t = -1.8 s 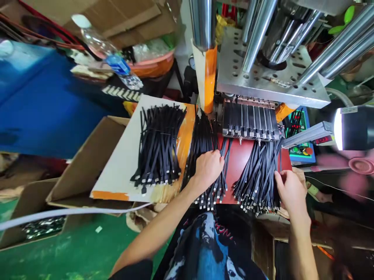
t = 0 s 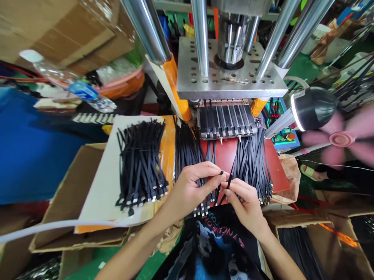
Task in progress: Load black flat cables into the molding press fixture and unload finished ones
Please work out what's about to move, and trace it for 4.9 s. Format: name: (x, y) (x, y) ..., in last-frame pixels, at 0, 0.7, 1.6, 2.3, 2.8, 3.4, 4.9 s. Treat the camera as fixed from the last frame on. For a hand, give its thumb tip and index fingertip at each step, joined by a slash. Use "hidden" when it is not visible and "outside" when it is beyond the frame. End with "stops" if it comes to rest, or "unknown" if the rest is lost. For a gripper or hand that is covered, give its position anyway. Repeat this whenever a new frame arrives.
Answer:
pair of black flat cables: (223, 189) (217, 165) (222, 120) (224, 119) (226, 120) (219, 119) hidden
left hand: (227, 175)/(231, 182) (226, 146)/(222, 152) (216, 139)/(223, 132) (222, 141)/(225, 131) (228, 134)/(225, 119) (215, 131)/(213, 133) (224, 192)/(224, 204)
right hand: (225, 191)/(218, 194) (211, 189)/(220, 200) (214, 109)/(221, 116) (217, 110)/(220, 111) (233, 121)/(223, 116) (244, 127)/(239, 121) (225, 226)/(229, 230)

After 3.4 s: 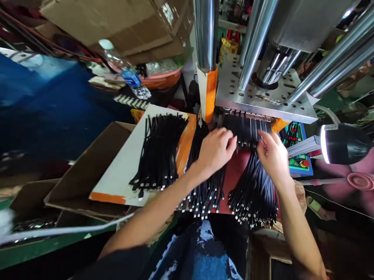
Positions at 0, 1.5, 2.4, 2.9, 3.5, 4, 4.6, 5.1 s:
pair of black flat cables: hidden (226, 196) (238, 193) (238, 167) (255, 133) stops
left hand: (235, 138)/(232, 140) (233, 200)/(230, 212) (251, 185)/(245, 194) (244, 131)/(243, 133) (245, 148)/(252, 143) (251, 143)/(252, 142) (252, 143)/(253, 143) (252, 155)/(257, 140)
right hand: (263, 141)/(258, 134) (226, 235)/(229, 241) (239, 198)/(236, 208) (234, 192)/(244, 204) (252, 123)/(256, 134) (254, 125)/(254, 127) (255, 125)/(255, 125) (260, 126)/(257, 121)

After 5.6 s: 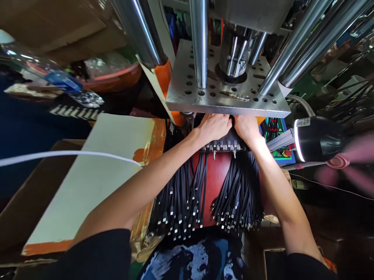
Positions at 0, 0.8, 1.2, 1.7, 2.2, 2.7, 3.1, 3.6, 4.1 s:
pair of black flat cables: hidden hidden (231, 213) (225, 217) (229, 215) (230, 208) (230, 175) (245, 135) (246, 134)
left hand: (230, 117)/(228, 114) (203, 180)/(197, 192) (239, 209)/(238, 224) (229, 226)/(217, 251) (223, 246)/(207, 263) (240, 199)/(234, 209) (236, 136)/(232, 143) (235, 152)/(243, 143) (241, 156)/(245, 142)
right hand: (234, 114)/(228, 111) (262, 184)/(262, 191) (232, 228)/(238, 241) (225, 242)/(235, 254) (229, 213)/(229, 229) (226, 212)/(223, 226) (225, 205)/(234, 217) (238, 125)/(244, 134) (241, 122)/(241, 121)

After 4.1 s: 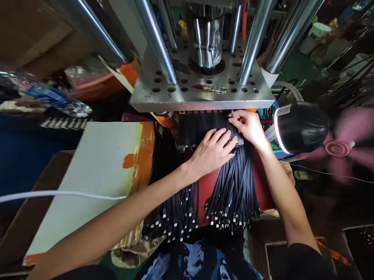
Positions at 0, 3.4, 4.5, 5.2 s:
right hand: (229, 118)/(229, 117) (221, 141)/(220, 140) (223, 141)/(225, 141) (234, 132)/(235, 141)

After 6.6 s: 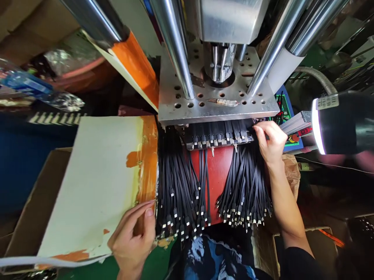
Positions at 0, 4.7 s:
bunch of molded black cables: (220, 133) (220, 216)
left hand: (150, 210)/(153, 204) outside/(237, 253)
right hand: (255, 127)/(252, 132) (222, 231)/(219, 240)

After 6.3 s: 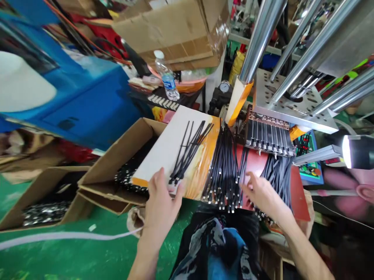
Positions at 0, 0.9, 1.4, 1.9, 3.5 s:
pair of black flat cables: hidden (245, 177) (258, 199) (269, 189) (255, 145)
right hand: (239, 182)/(240, 176) (253, 188)/(250, 188) (256, 258)/(250, 254) (269, 188)/(262, 195) (258, 132)/(263, 141)

